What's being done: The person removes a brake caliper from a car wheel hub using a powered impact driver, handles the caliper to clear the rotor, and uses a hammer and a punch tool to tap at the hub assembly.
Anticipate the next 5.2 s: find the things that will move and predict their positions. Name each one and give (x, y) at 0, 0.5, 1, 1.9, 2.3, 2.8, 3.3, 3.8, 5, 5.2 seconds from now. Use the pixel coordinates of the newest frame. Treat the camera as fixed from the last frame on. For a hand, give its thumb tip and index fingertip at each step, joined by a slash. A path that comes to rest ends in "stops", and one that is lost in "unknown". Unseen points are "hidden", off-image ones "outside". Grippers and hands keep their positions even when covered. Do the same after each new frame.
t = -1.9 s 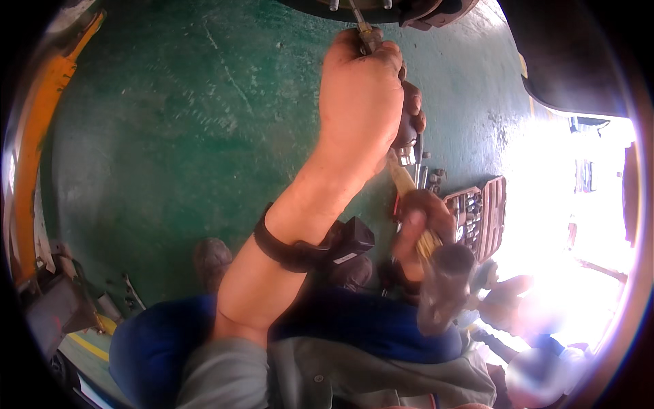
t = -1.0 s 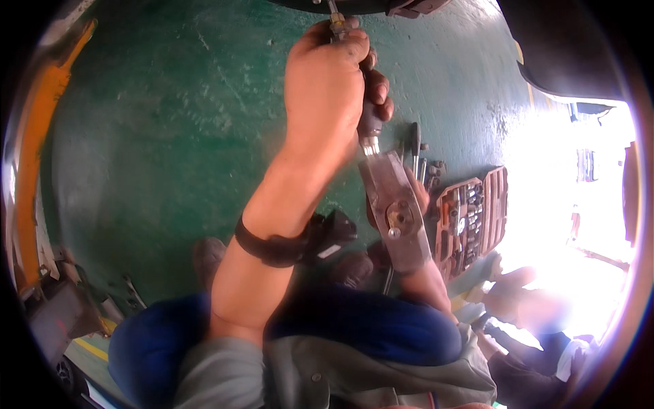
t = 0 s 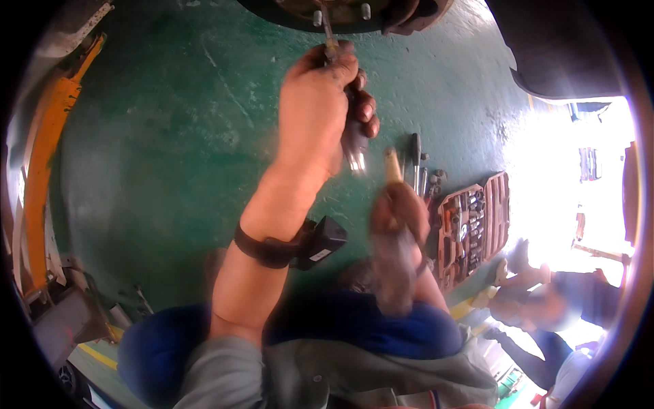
black-handled flathead screwdriver: (347, 94) (337, 87) (321, 91) (274, 106) (322, 89) (325, 83) (365, 76) (370, 76) (355, 84) (339, 89)
wooden-handled sledge hammer: (394, 240) (373, 218) (379, 200) (366, 202) (381, 207) (388, 217) (407, 228) (427, 247) (401, 230) (415, 222)
left hand: (347, 48)/(356, 47) (340, 44)/(351, 48) (348, 52)/(340, 76) (291, 68)/(287, 102) (328, 44)/(341, 81) (333, 39)/(345, 73) (361, 27)/(372, 58) (365, 23)/(372, 54) (353, 28)/(359, 56) (372, 58)/(365, 83)
right hand: (375, 187)/(388, 198) (359, 187)/(371, 193) (360, 191)/(374, 188) (351, 195)/(365, 189) (362, 194)/(376, 198) (366, 199)/(378, 197) (372, 204)/(384, 191) (393, 206)/(397, 200) (374, 206)/(385, 197) (386, 190)/(389, 187)

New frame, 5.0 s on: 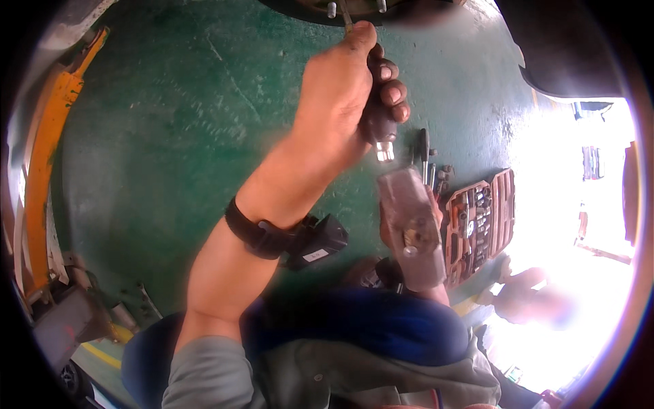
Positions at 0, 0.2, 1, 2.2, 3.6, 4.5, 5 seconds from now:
black-handled flathead screwdriver: (373, 82) (357, 86) (308, 81) (371, 82) (361, 77) (354, 82) (353, 81)
wooden-handled sledge hammer: (412, 227) (424, 219) (383, 191) (410, 236) (396, 233) (391, 237) (381, 237)
left hand: (372, 26)/(377, 55) (391, 57)/(383, 82) (330, 74)/(316, 80) (390, 59)/(383, 57) (386, 65)/(376, 65) (388, 53)/(372, 31) (379, 55)/(364, 34)
right hand: (385, 204)/(396, 194) (395, 187)/(398, 184) (364, 184)/(375, 175) (376, 204)/(391, 198) (382, 192)/(392, 195) (376, 194)/(393, 200) (371, 195)/(387, 206)

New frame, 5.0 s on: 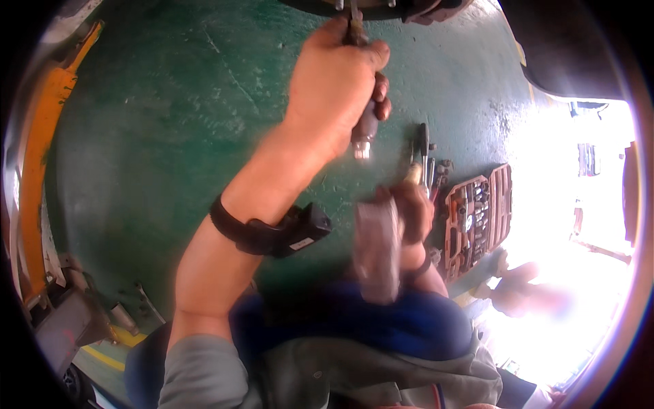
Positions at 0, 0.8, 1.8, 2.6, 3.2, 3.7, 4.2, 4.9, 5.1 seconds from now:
black-handled flathead screwdriver: (365, 72) (356, 77) (381, 73) (327, 72) (198, 146) (238, 184) (295, 115) (392, 71) (403, 69)
wooden-handled sledge hammer: (388, 231) (384, 195) hidden (370, 192) (356, 190) (357, 196) (352, 190) stops
left hand: (394, 46)/(376, 24) (385, 56)/(391, 76) (408, 50)/(402, 82) (348, 48)/(347, 82) (207, 149)/(191, 164) (245, 189)/(239, 200) (295, 118)/(306, 119) (401, 70)/(396, 85) (411, 64)/(403, 82)
right hand: (377, 188)/(395, 199) (382, 178)/(393, 184) (360, 183)/(373, 175) (363, 188)/(375, 186) (353, 190)/(361, 184) (352, 203)/(350, 188) (324, 177)/(320, 158) (420, 90)/(399, 125) (432, 87)/(411, 122)

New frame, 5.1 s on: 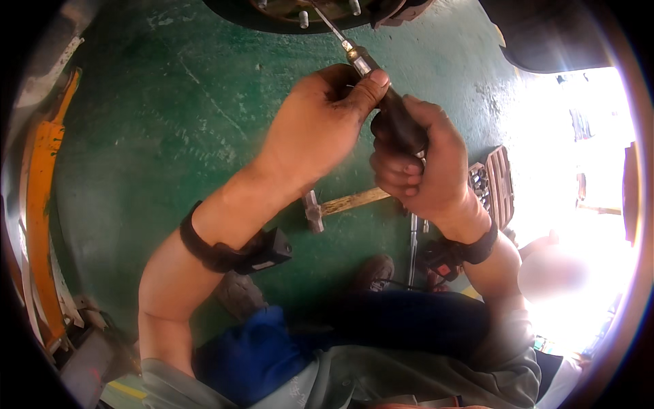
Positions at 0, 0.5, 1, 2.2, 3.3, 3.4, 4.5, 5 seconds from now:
black-handled flathead screwdriver: (376, 82) (386, 77) (385, 73) (399, 75) (403, 81) (408, 82) (384, 88) (381, 86)
left hand: (383, 76)/(379, 93) (392, 66)/(382, 91) (393, 56)/(387, 88) (366, 108)/(408, 57) (391, 91)/(423, 85) (398, 93)/(428, 87) (388, 102)/(410, 95) (379, 97)/(406, 92)
right hand: (408, 94)/(392, 136) (421, 88)/(408, 126) (427, 85)/(394, 115) (407, 109)/(418, 97) (424, 93)/(407, 115) (429, 95)/(411, 116) (421, 97)/(400, 136) (418, 92)/(401, 135)

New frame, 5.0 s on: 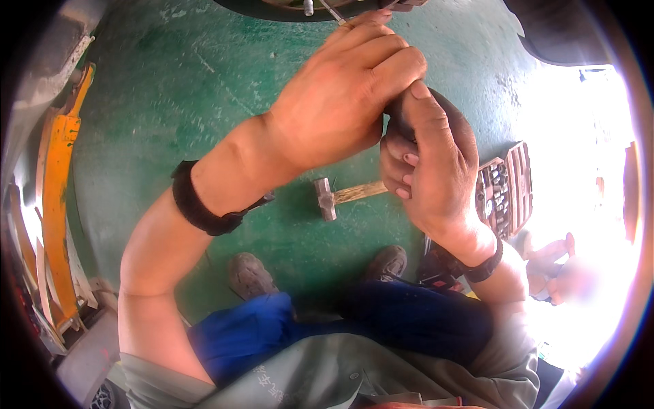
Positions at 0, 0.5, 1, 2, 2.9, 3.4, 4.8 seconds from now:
black-handled flathead screwdriver: (384, 72) (386, 67) (384, 64) (368, 62) (366, 67) (398, 59) (406, 65)
wooden-handled sledge hammer: (360, 192) (360, 192) (360, 192) (373, 192) (440, 210) (448, 212) (495, 225)
left hand: (385, 83)/(411, 78) (397, 69)/(432, 64) (408, 82)/(436, 64) (394, 86)/(413, 67) (386, 89)/(404, 69) (397, 77)/(428, 61) (403, 83)/(448, 48)
right hand: (422, 78)/(405, 123) (426, 69)/(411, 112) (430, 70)/(407, 98) (353, 203)/(349, 186) (402, 195)/(415, 190) (409, 195)/(419, 188) (480, 228)/(460, 223)

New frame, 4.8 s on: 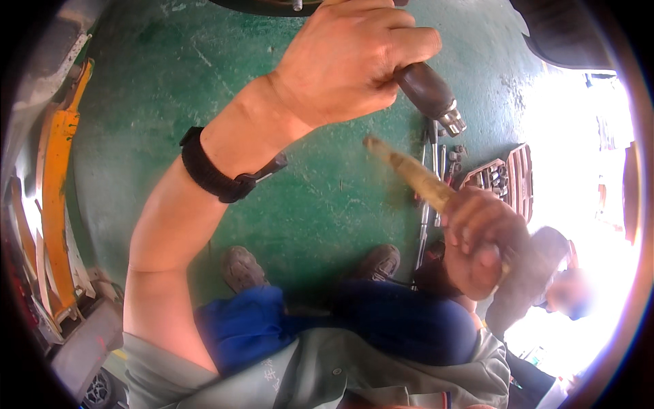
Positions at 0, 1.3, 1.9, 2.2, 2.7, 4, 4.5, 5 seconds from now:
black-handled flathead screwdriver: (394, 61) (407, 66) (393, 63) (390, 58) (388, 59) (389, 51) (406, 49) (401, 61)
wooden-handled sledge hammer: (485, 233) (447, 216) (445, 213) (441, 212) (439, 216) (452, 213) (448, 224) (453, 210)
left hand: (392, 81)/(439, 44) (402, 79)/(441, 58) (398, 80)/(439, 52) (396, 76)/(438, 46) (396, 74)/(434, 50) (395, 73)/(439, 44) (401, 57)/(430, 44) (402, 73)/(445, 50)
right hand: (466, 236)/(448, 229) (392, 211)/(417, 183) (387, 213)/(395, 188) (385, 211)/(401, 186) (381, 214)/(396, 187) (414, 209)/(420, 208) (426, 221)/(439, 215) (418, 194)/(417, 194)

